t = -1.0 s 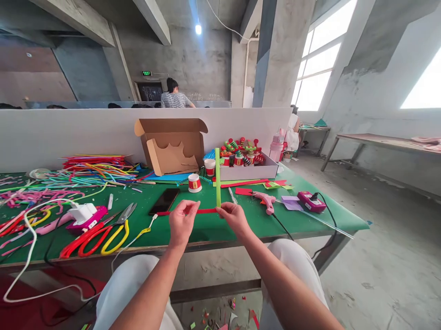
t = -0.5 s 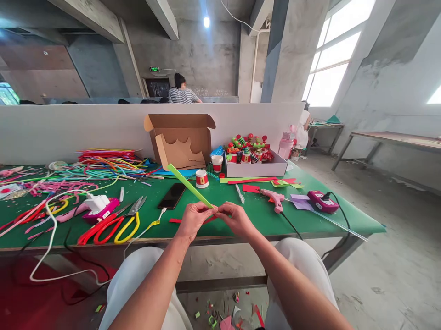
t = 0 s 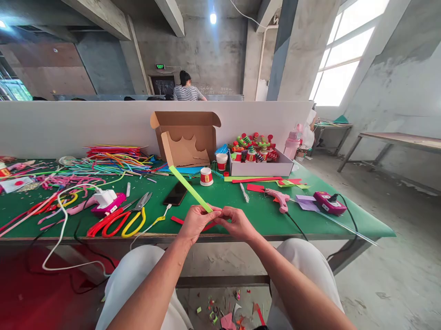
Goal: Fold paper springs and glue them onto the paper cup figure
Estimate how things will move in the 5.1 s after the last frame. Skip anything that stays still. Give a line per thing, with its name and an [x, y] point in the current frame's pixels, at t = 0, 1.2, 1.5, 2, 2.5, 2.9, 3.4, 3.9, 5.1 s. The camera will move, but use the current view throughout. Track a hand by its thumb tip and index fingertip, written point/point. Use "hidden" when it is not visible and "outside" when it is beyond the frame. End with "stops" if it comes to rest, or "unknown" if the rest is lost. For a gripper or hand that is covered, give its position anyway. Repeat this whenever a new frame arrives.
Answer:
joined red and green paper strips (paper spring): [213, 213] [235, 198] [224, 206] [223, 209] [222, 211] [232, 201] [226, 204] [225, 204] [221, 203]
left hand: [222, 211]/[219, 211] [191, 195]/[191, 193] [227, 206]/[226, 203] [206, 193]/[208, 196] [174, 184]/[173, 187] [167, 183]/[165, 185] [228, 204]/[225, 205] [227, 204]/[225, 205] [223, 203]/[220, 203]
right hand: [214, 217]/[215, 223] [235, 199]/[236, 201] [222, 207]/[223, 210] [220, 209]/[224, 214] [220, 211]/[223, 214] [229, 203]/[232, 205] [225, 203]/[228, 208] [225, 203]/[226, 206] [227, 203]/[228, 204]

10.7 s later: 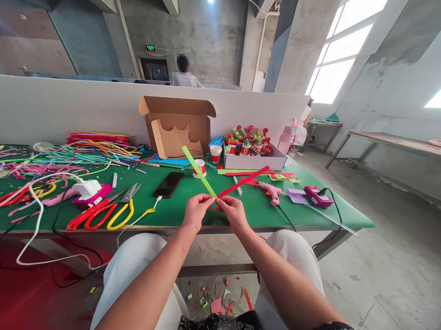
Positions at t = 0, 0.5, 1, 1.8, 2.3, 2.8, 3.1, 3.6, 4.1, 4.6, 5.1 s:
joined red and green paper strips (paper spring): [216, 198] [214, 200] [214, 197] [216, 197] [210, 194] [205, 191] [203, 189] [214, 197] stops
left hand: [218, 196]/[214, 198] [218, 197]/[215, 198] [218, 197]/[214, 199] [220, 198]/[215, 200] [213, 194]/[208, 195] [207, 192]/[202, 192] [204, 191]/[200, 190] [216, 198]/[212, 198] stops
right hand: [215, 198]/[216, 202] [213, 200]/[214, 202] [215, 198]/[217, 200] [216, 197]/[216, 201] [233, 185]/[233, 194] [257, 176]/[256, 180] [262, 175]/[261, 179] [219, 197]/[217, 198] [217, 197]/[215, 198] stops

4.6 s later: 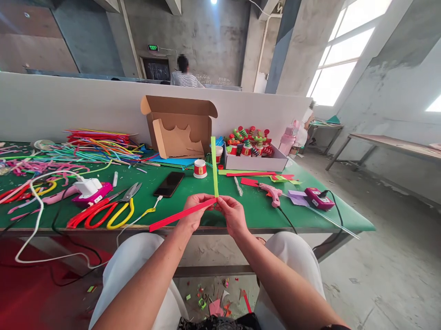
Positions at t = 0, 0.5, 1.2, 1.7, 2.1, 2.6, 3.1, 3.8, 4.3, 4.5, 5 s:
right hand: [218, 197]/[217, 198] [216, 199]/[215, 198] [217, 198]/[218, 199] [219, 196]/[218, 200] [217, 197]/[218, 202] [216, 198]/[220, 201] [215, 201]/[218, 200] [217, 199]/[218, 197] [219, 197]/[218, 198] [220, 196]/[218, 199] [249, 179]/[248, 184]

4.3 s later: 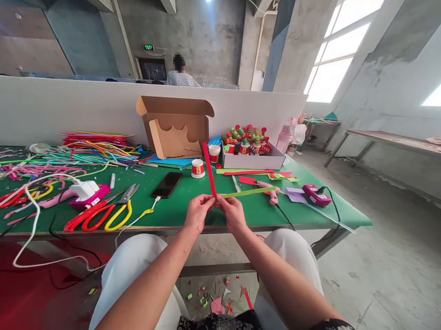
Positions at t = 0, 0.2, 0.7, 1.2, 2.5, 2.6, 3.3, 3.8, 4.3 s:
joined red and green paper strips (paper spring): [216, 197] [216, 197] [208, 193] [202, 189] [213, 199] [213, 199] [214, 196] stops
left hand: [219, 197]/[216, 198] [220, 197]/[217, 199] [210, 193]/[206, 194] [204, 189]/[201, 190] [216, 198]/[213, 199] [217, 198]/[213, 199] [215, 197]/[213, 197] [216, 196]/[211, 199] [216, 197]/[213, 201]
right hand: [216, 196]/[215, 197] [217, 195]/[216, 198] [246, 178]/[245, 182] [265, 173]/[264, 177] [214, 197]/[213, 197] [214, 197]/[213, 198] [213, 197]/[214, 198] [215, 196]/[214, 198] [217, 195]/[216, 197]

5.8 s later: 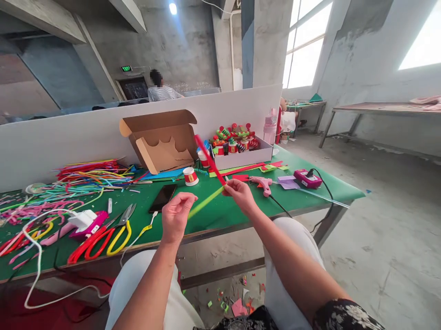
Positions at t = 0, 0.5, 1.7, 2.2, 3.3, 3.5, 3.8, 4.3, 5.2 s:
joined red and green paper strips (paper spring): [225, 187] [211, 201] [212, 200] [214, 195] [210, 205] [210, 208] [216, 195] [223, 187] [207, 201]
left hand: [195, 198]/[197, 202] [211, 200]/[210, 200] [207, 205]/[215, 201] [201, 206]/[210, 196] [214, 207]/[216, 214] [216, 210]/[213, 219] [206, 202]/[209, 209] [201, 199]/[201, 196] [207, 201]/[205, 203]
right hand: [223, 185]/[225, 186] [208, 199]/[210, 201] [213, 193]/[212, 205] [213, 195]/[213, 195] [211, 204]/[213, 207] [210, 208]/[210, 210] [215, 196]/[217, 197] [222, 186]/[224, 188] [207, 202]/[208, 202]

